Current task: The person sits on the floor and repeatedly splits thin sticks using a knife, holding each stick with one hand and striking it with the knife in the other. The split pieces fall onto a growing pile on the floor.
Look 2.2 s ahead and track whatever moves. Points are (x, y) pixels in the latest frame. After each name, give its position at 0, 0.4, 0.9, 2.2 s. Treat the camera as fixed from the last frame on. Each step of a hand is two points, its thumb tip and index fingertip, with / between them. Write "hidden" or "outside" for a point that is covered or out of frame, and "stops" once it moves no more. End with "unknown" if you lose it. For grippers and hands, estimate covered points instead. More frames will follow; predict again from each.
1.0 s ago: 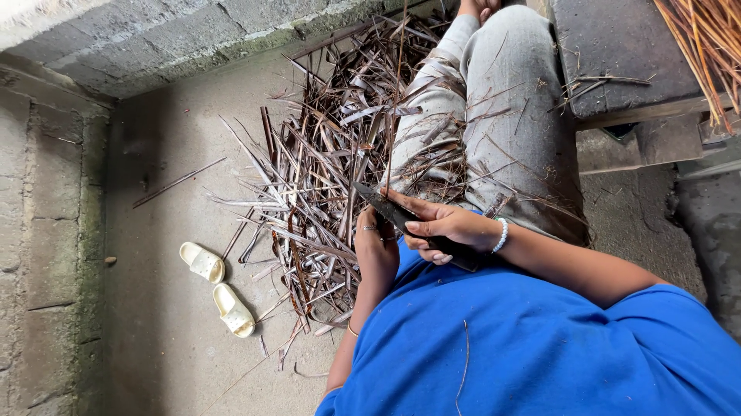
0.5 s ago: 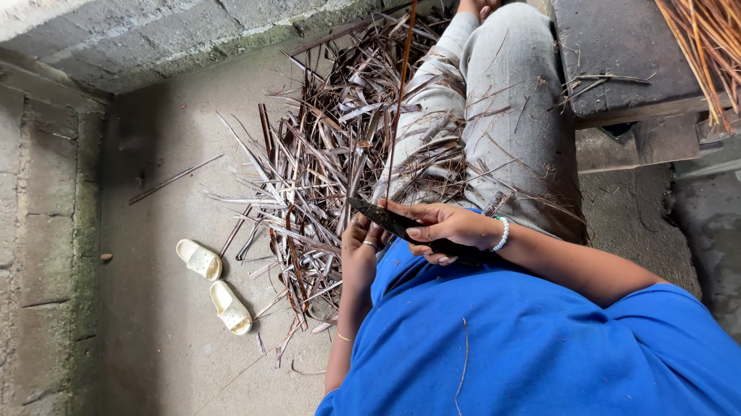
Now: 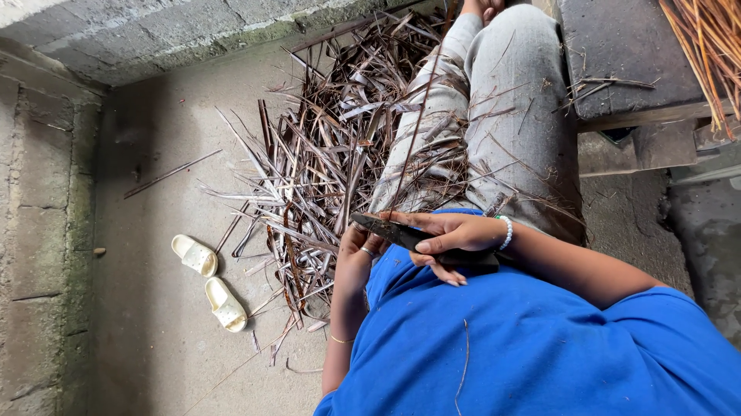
dark-bladed knife: (419, 240) (419, 227) (421, 215) (438, 192)
thin brown stick: (418, 121) (416, 112) (423, 114) (398, 177)
left hand: (382, 229)/(382, 230) (381, 226)/(386, 229) (372, 236)/(379, 237) (324, 277)/(327, 276)
right hand: (417, 247)/(382, 216) (415, 226)/(390, 191) (417, 217)/(393, 185) (432, 190)/(423, 153)

